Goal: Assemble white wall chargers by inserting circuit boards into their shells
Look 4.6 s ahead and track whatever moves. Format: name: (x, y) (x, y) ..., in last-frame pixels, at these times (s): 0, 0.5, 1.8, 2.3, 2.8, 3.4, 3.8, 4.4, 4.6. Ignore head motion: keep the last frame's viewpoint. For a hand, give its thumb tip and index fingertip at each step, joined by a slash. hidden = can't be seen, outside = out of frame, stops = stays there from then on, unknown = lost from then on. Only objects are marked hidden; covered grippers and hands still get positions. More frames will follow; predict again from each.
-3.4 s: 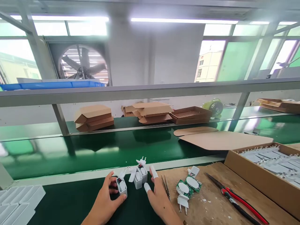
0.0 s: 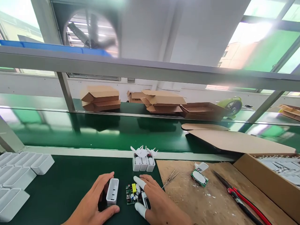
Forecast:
white charger shell: (112, 191) (115, 192) (114, 195) (114, 196) (114, 196) (123, 196) (120, 197) (121, 197) (121, 195)
green circuit board with plug cap: (134, 194) (129, 191) (127, 195) (127, 195) (126, 195) (123, 189) hidden hidden hidden
left hand: (113, 203)/(114, 174) (113, 204)/(115, 173) (112, 200)/(117, 175) (113, 200)/(117, 175) (113, 200)/(119, 174) (116, 203)/(120, 174) (114, 190)/(118, 170) (117, 213)/(112, 165) (120, 223)/(110, 166)
right hand: (142, 205)/(133, 180) (138, 201)/(133, 176) (136, 205)/(129, 175) (133, 205)/(127, 176) (133, 206)/(126, 178) (136, 197)/(126, 184) (128, 198)/(118, 191) (128, 201)/(119, 199) (129, 203)/(120, 204)

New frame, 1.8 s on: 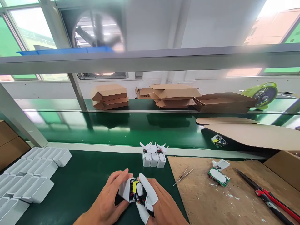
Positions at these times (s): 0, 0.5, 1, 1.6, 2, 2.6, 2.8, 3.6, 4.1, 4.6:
white charger shell: (126, 190) (125, 190) (125, 190) (133, 191) (131, 192) (131, 192) (132, 190) (133, 193) (131, 192) (135, 195)
green circuit board with plug cap: (137, 190) (137, 190) (136, 190) (131, 185) hidden hidden hidden hidden hidden hidden
left hand: (123, 194)/(127, 171) (124, 194)/(127, 171) (125, 194)/(128, 170) (127, 198)/(129, 170) (124, 185)/(128, 166) (127, 207)/(122, 161) (131, 217)/(120, 162) (124, 194)/(127, 183) (132, 208)/(122, 170) (127, 201)/(125, 176)
right hand: (147, 201)/(138, 171) (144, 201)/(137, 172) (144, 202)/(136, 173) (146, 193)/(136, 180) (139, 194)/(129, 186) (139, 197)/(130, 193) (140, 198)/(130, 198) (136, 199)/(130, 189) (133, 191)/(129, 187) (137, 186)/(129, 191)

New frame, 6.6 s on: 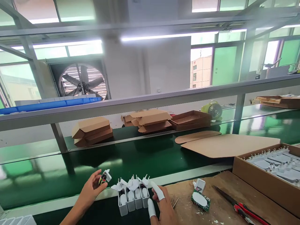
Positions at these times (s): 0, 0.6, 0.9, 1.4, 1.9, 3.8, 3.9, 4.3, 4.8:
white wall charger: (131, 201) (130, 195) (124, 169) (74, 176) stops
white wall charger: (138, 198) (137, 194) (129, 167) (79, 175) stops
white wall charger: (145, 196) (143, 192) (135, 166) (84, 173) stops
white charger shell: (123, 204) (122, 198) (118, 171) (68, 178) stops
green circuit board with plug cap: (105, 178) outside outside outside outside hidden outside outside outside
white charger shell: hidden hidden hidden (22, 220) outside outside stops
left hand: (109, 182)/(105, 171) (125, 209)/(120, 184) (125, 177)/(117, 165) (93, 192)/(94, 176) (24, 223)/outside outside/(106, 216) outside/(106, 215) outside/(103, 216) outside/(106, 217)

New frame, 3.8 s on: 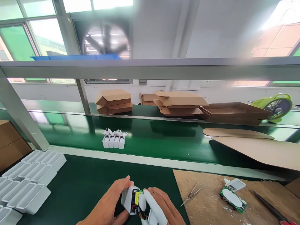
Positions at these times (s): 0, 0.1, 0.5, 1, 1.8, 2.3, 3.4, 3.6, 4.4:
white charger shell: (128, 199) (128, 199) (127, 199) (128, 200) (128, 211) (133, 206) (136, 206) (137, 204) (137, 211)
left hand: (126, 206)/(131, 182) (125, 206)/(131, 181) (122, 207)/(129, 182) (125, 206)/(131, 183) (129, 198)/(135, 183) (130, 207)/(127, 172) (127, 205)/(127, 196) (127, 206)/(127, 197) (129, 216)/(127, 184)

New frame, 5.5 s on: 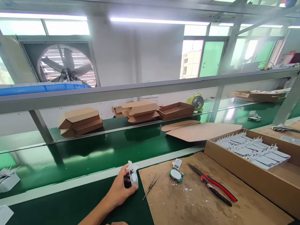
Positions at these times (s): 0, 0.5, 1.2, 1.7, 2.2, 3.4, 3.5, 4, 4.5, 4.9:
white charger shell: hidden outside (76, 215) (93, 209) (79, 209) (80, 209) (81, 210) (83, 210) (85, 212) (85, 213)
green circuit board with plug cap: (176, 175) (176, 175) (176, 175) (177, 175) (113, 205) (112, 209) (113, 208) (98, 205) (100, 210) (101, 211)
left hand: (135, 187)/(130, 164) (85, 202)/(88, 176) (73, 223)/outside outside/(97, 209) (86, 219)/(88, 190) (86, 222)/(86, 188) (86, 224)/(86, 188) (88, 221)/(86, 189) (86, 221)/(91, 192) (87, 223)/(92, 192)

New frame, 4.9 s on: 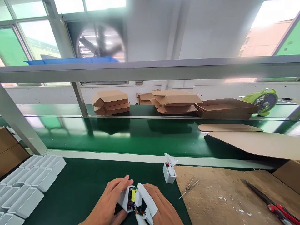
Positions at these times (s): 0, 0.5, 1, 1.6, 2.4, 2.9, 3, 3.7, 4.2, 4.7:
white charger shell: (125, 198) (126, 199) (124, 197) (125, 197) (133, 199) (137, 201) (133, 201) (133, 203) (130, 204) (135, 204)
left hand: (122, 202)/(129, 178) (122, 203)/(130, 180) (119, 201)/(128, 178) (119, 201)/(128, 179) (129, 205)/(130, 178) (127, 208)/(120, 171) (127, 211)/(120, 172) (124, 202)/(126, 202) (122, 207)/(121, 201) (127, 210)/(124, 183)
right hand: (151, 217)/(136, 191) (149, 219)/(135, 190) (149, 212)/(137, 187) (152, 220)/(136, 190) (144, 210)/(131, 193) (147, 217)/(133, 209) (147, 221)/(133, 212) (145, 219)/(140, 215) outside/(137, 219) (139, 194)/(130, 196)

